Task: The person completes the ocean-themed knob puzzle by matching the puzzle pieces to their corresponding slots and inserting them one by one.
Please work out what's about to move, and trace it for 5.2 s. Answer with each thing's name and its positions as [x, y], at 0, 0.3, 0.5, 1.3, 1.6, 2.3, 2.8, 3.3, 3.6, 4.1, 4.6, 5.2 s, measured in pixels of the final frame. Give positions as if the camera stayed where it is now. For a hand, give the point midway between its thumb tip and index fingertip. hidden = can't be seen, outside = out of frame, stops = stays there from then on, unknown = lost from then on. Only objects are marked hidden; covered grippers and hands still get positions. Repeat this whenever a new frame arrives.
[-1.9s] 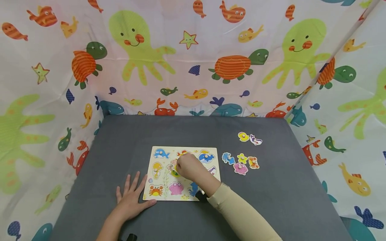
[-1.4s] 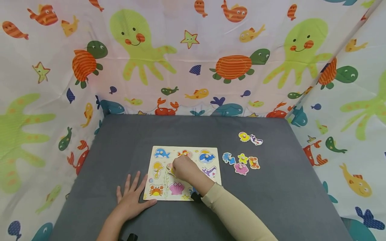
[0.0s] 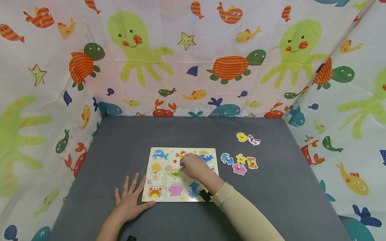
yellow pufferfish puzzle piece: [242, 137] [242, 137] [242, 137] [242, 137] [242, 137] [241, 136] [238, 136] [224, 145] [214, 154] [199, 164] [190, 168] [190, 170]
right hand: [185, 168] [197, 165] [204, 162] [236, 140] [241, 137] [242, 136] [239, 135] [224, 144] [214, 153] [199, 163] [192, 167] [190, 169]

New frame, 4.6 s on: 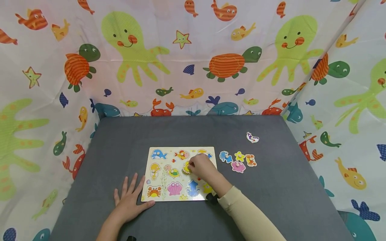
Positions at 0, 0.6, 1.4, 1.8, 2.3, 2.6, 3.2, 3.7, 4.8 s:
right hand: [190, 166] [188, 168] [189, 167] [189, 168] [190, 167] [189, 166] [190, 166] [190, 167] [204, 162]

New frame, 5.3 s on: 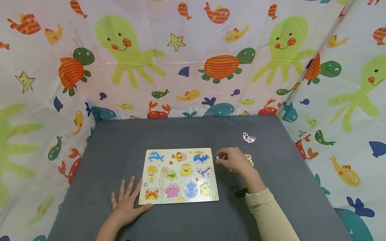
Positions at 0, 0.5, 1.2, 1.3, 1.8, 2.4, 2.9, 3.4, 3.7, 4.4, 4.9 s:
purple whale puzzle piece: [249, 139] [249, 139] [248, 137] [247, 137] [246, 137] [237, 138] [220, 150] [206, 168] [203, 172] stops
right hand: [218, 158] [238, 146] [249, 138] [249, 138] [248, 138] [240, 139] [224, 152] [210, 168] [206, 171] stops

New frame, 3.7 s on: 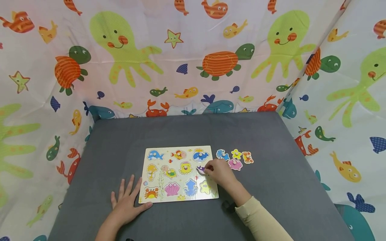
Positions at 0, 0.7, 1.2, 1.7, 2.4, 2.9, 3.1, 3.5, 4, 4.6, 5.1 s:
orange crab puzzle piece: [247, 157] [247, 157] [247, 157] [247, 157] [247, 157] [246, 157] [246, 157] [246, 156] [244, 152] [217, 161] [188, 173]
right hand: [206, 169] [205, 171] [206, 171] [216, 166] [247, 153] [248, 155] [247, 157] [250, 155] [247, 153] [220, 163] [192, 173]

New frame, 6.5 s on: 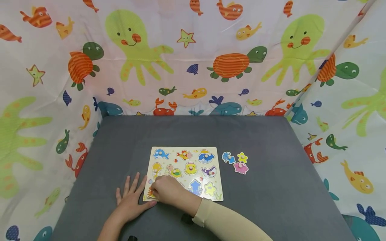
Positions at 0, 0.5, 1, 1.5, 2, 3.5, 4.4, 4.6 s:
pink shell puzzle piece: [241, 168] [241, 168] [241, 168] [241, 168] [241, 168] [239, 168] [237, 165] [232, 166]
right hand: [155, 190] [155, 189] [155, 189] [164, 187] [191, 171] [241, 166] [238, 163] [233, 165]

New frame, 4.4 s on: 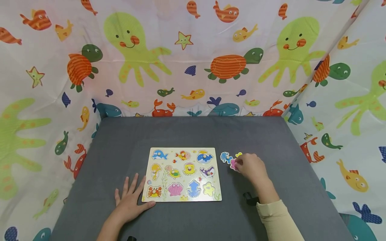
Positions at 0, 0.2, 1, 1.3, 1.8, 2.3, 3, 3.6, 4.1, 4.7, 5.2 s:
pink shell puzzle piece: [235, 165] [230, 166] [183, 182] [174, 188] stops
right hand: [236, 163] [231, 165] [186, 180] [178, 185] [174, 187] [174, 187] [189, 178] [222, 157] [229, 155] [228, 157] [227, 157]

